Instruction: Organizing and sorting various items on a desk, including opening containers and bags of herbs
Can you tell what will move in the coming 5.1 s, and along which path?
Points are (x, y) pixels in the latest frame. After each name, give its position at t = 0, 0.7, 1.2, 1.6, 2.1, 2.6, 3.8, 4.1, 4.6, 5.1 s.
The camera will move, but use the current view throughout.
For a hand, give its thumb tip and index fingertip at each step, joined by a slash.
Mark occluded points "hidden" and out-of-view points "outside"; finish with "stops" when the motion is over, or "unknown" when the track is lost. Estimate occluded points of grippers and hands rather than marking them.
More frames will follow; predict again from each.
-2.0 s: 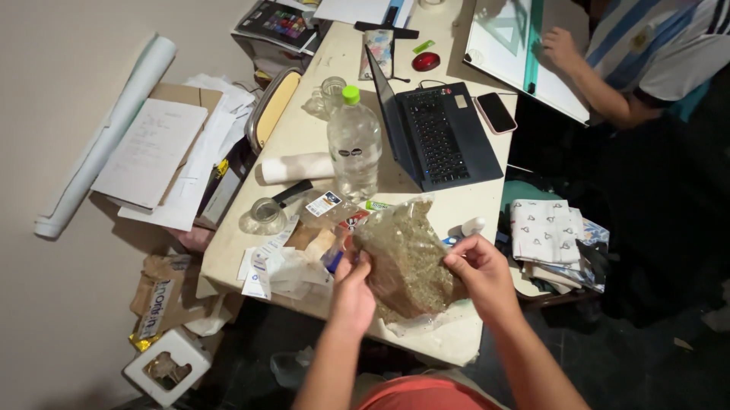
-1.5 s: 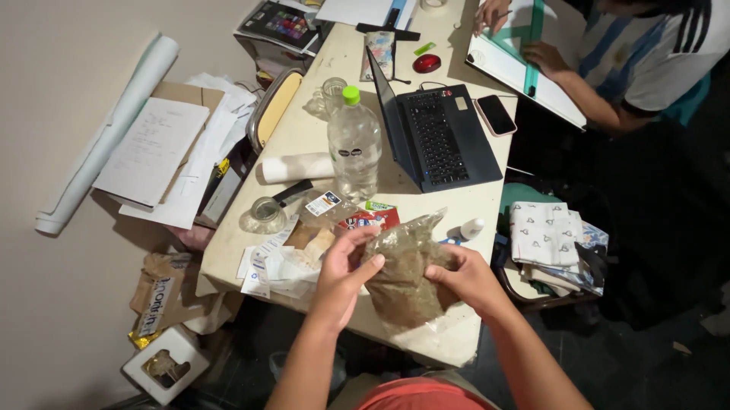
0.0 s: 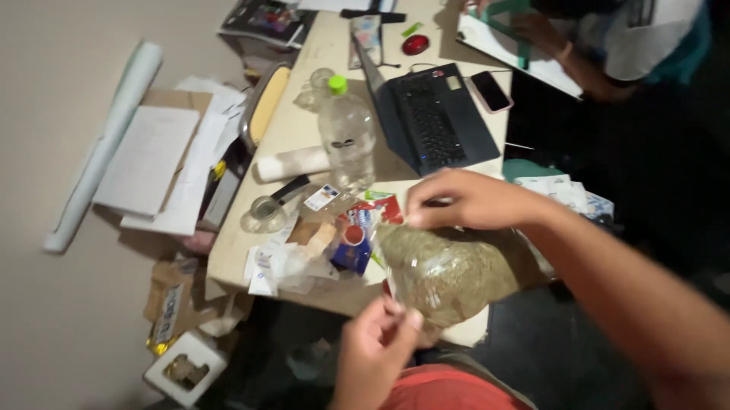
clear plastic bag of dried herbs: (447, 273) (428, 284) (434, 290) (430, 277) (423, 250) (409, 258) (415, 217) (420, 227) (430, 216) (371, 253)
left hand: (417, 316)/(408, 325) (464, 353)/(445, 302) (472, 358)/(470, 330) (409, 311)/(407, 300) (396, 301)/(384, 328) (350, 282)/(338, 262) (321, 254)/(323, 235) (318, 308)/(328, 303) (327, 313)/(331, 310) (362, 264)/(355, 274)
right hand: (407, 223)/(424, 231) (366, 299)/(382, 286) (372, 303)/(392, 294) (373, 284)/(383, 281) (432, 189)/(432, 192) (436, 224)/(438, 236) (423, 198)/(426, 207) (435, 213)/(444, 220) (446, 208)/(456, 217) (395, 238)/(394, 221)

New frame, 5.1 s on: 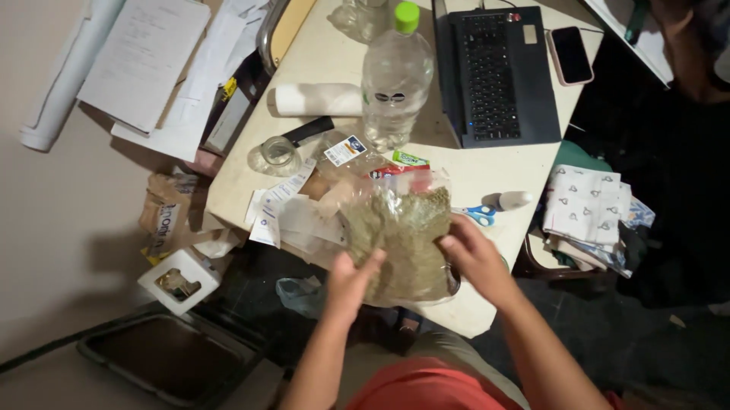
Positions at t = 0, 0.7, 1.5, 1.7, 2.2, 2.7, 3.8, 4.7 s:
clear plastic bag of dried herbs: (398, 241) (319, 273) (386, 295) (385, 277) (300, 250) (346, 254) (456, 288) (457, 298)
herb jar with black lid: (441, 278) (439, 275) (446, 329) (429, 307) (334, 291) (358, 310) (370, 337) (371, 335)
spice jar with red lid: (413, 273) (413, 273) (413, 273) (413, 273) (413, 273) (427, 306) (454, 366) (445, 364)
left hand: (385, 252)/(373, 256) (293, 290)/(298, 274) (362, 293)/(380, 301) (352, 280)/(370, 277) (312, 276)/(323, 255) (348, 285)/(357, 282) (446, 307)/(457, 319) (439, 306)/(445, 322)
right hand: (434, 235)/(435, 210) (441, 312)/(439, 271) (436, 361)/(455, 315) (417, 328)/(433, 299) (396, 307)/(412, 252) (411, 323)/(448, 287) (421, 388)/(466, 338) (507, 306)/(544, 260)

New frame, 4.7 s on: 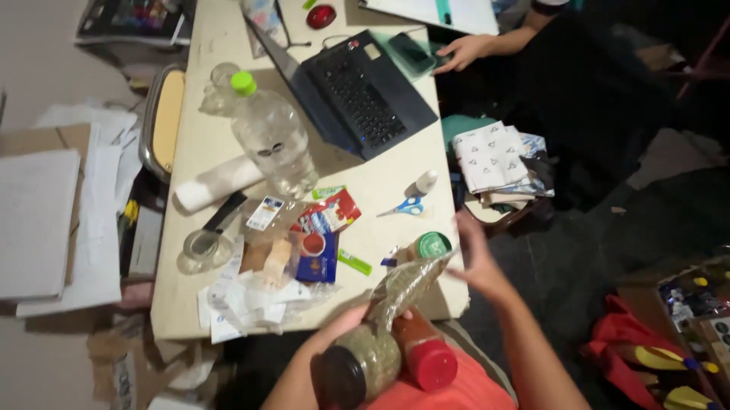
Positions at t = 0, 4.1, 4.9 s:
clear plastic bag of dried herbs: (405, 287) hidden outside
herb jar with black lid: (357, 364) outside outside
spice jar with green lid: (429, 248) outside outside
right hand: (446, 271)/(456, 218) outside unknown

